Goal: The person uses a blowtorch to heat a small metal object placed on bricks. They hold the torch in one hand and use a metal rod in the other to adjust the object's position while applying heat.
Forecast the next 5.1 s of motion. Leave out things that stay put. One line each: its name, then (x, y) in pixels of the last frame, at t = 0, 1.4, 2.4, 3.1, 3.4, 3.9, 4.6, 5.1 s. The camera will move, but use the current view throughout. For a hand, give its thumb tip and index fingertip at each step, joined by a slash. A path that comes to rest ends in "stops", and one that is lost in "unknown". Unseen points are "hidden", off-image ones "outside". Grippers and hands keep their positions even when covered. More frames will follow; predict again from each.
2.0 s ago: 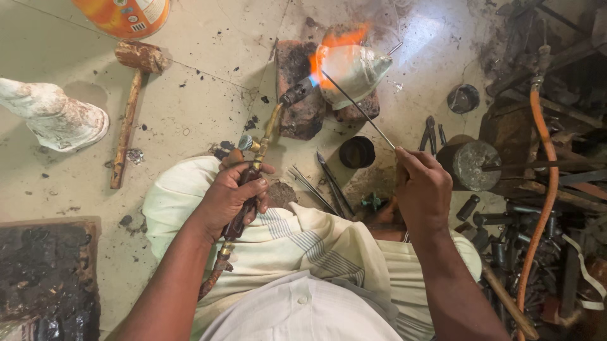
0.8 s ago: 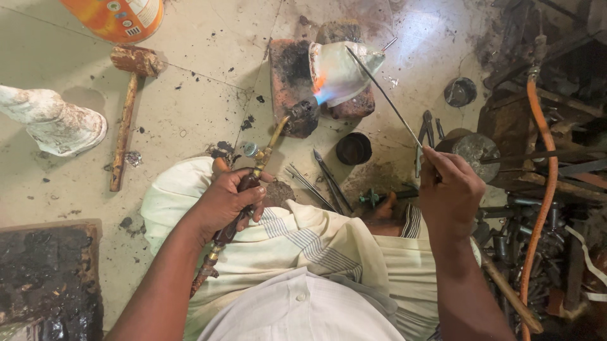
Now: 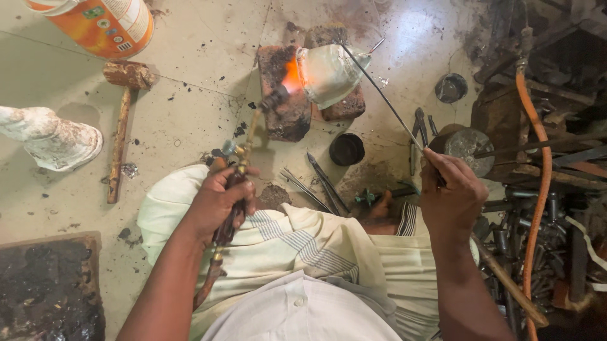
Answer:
brass blowtorch with brown handle: (244, 163) (232, 155) stops
thin metal rod: (390, 107) (342, 87) (339, 92) stops
left hand: (252, 184)/(257, 175) (241, 172)/(249, 162) stops
right hand: (428, 158)/(427, 148) (384, 119)/(378, 112) (378, 120)/(373, 114) stops

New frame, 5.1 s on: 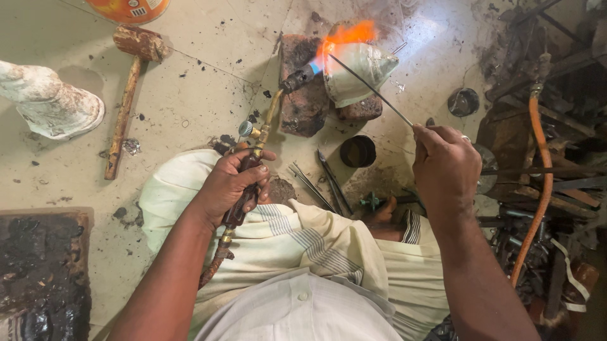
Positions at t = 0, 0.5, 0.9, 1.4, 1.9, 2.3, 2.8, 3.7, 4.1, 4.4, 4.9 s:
thin metal rod: (381, 97) (380, 97) (380, 97) (378, 99) (378, 106) (378, 106) (380, 116) (381, 99) stops
right hand: (417, 132)/(415, 127) (417, 133)/(414, 126) (415, 132)/(413, 127) (415, 135)/(411, 128) (414, 139)/(410, 133) (414, 142)/(410, 136) (417, 158)/(413, 148) (415, 138)/(413, 131) (414, 136)/(411, 129) stops

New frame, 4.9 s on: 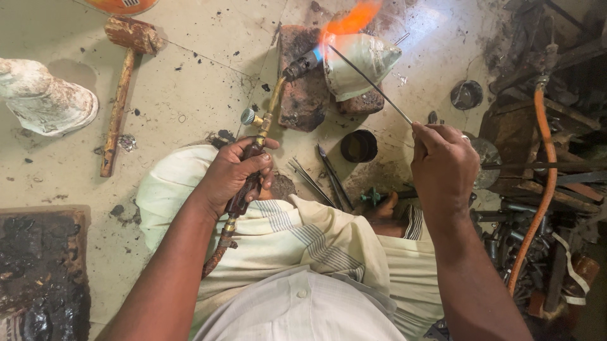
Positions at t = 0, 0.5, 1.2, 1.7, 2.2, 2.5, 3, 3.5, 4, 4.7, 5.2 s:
brass blowtorch with brown handle: (262, 136) (261, 138) (260, 141) (253, 157) (262, 155) (267, 157) (268, 157) (269, 158) (272, 171) (275, 166) (274, 166)
thin metal rod: (380, 92) (380, 94) (378, 95) (383, 88) (383, 104) (387, 100) (387, 96) (384, 107) (398, 118) (384, 113) (382, 112)
left hand: (269, 159)/(277, 147) (269, 159)/(276, 148) (268, 164)/(275, 154) (265, 178)/(269, 165) (272, 178)/(276, 168) (277, 181)/(281, 170) (277, 180)/(282, 170) (278, 180)/(282, 171) (281, 193)/(285, 182) (284, 188)/(287, 179) (285, 187)/(287, 177)
right hand: (416, 130)/(413, 124) (416, 132)/(414, 126) (414, 133)/(411, 127) (417, 125)/(414, 121) (418, 144)/(417, 136) (419, 141)/(419, 133) (420, 134)/(419, 128) (417, 149)/(417, 141) (426, 171)/(429, 160) (412, 160)/(411, 151) (403, 177)/(400, 165)

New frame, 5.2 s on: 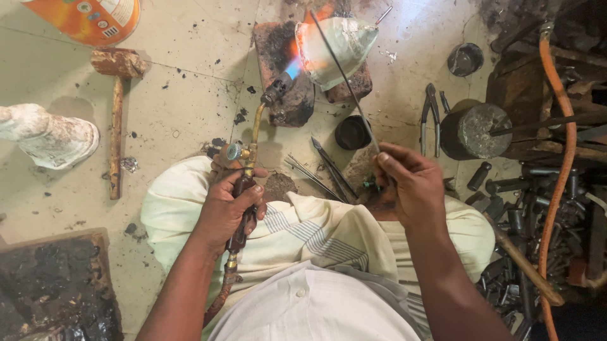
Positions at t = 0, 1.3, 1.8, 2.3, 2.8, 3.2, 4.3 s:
thin metal rod: (353, 96) (340, 83) (338, 83) (338, 84) (352, 101) (370, 101) (351, 115)
right hand: (385, 159)/(381, 147) (373, 130)/(368, 116) (373, 129)/(367, 115) (372, 129)/(365, 113) (390, 153)/(386, 135) (402, 162)/(403, 147) (382, 165)/(382, 151)

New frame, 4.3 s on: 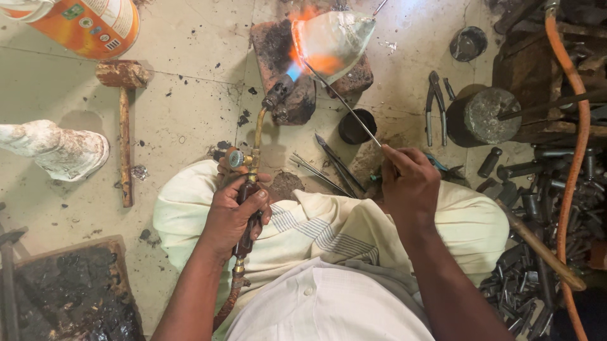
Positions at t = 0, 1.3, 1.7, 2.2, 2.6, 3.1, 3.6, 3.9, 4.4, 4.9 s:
brass blowtorch with brown handle: (253, 171) (264, 185) (266, 182) (266, 181) (265, 181) (265, 180) (266, 180) (259, 178) (248, 161) (226, 131)
thin metal rod: (351, 109) (375, 115) (364, 117) (363, 120) (361, 119) (362, 119) (365, 120) (365, 119) (371, 112) (375, 80)
left hand: (266, 192)/(270, 182) (279, 204)/(280, 196) (282, 200)/(283, 190) (280, 200)/(282, 189) (279, 200)/(280, 189) (279, 200)/(280, 190) (279, 200)/(281, 190) (274, 196)/(277, 185) (263, 180)/(265, 168) (239, 152)/(244, 141)
right hand: (386, 157)/(385, 144) (412, 160)/(409, 148) (405, 160)/(399, 147) (403, 162)/(398, 149) (400, 163)/(396, 150) (402, 163)/(398, 149) (402, 164)/(400, 150) (403, 162)/(401, 149) (411, 159)/(406, 147) (424, 122)/(420, 118)

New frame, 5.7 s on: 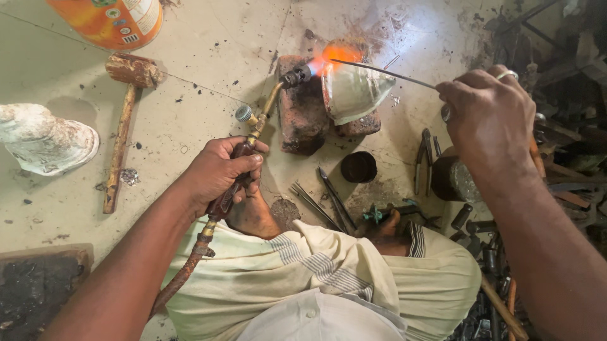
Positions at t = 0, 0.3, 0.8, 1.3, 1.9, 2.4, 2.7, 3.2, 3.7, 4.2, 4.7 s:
thin metal rod: (413, 81) (407, 74) (415, 75) (408, 71) (407, 66) (406, 68) (403, 62) (407, 63) (402, 60) stops
right hand: (457, 84)/(442, 92) (448, 70)/(432, 82) (455, 72)/(440, 81) (443, 76)/(428, 76) (440, 62)/(428, 73) (437, 68)/(430, 71) (436, 49)/(428, 64) (444, 51)/(432, 68) (442, 48)/(426, 64) (437, 41)/(425, 56) (438, 45)/(423, 54)

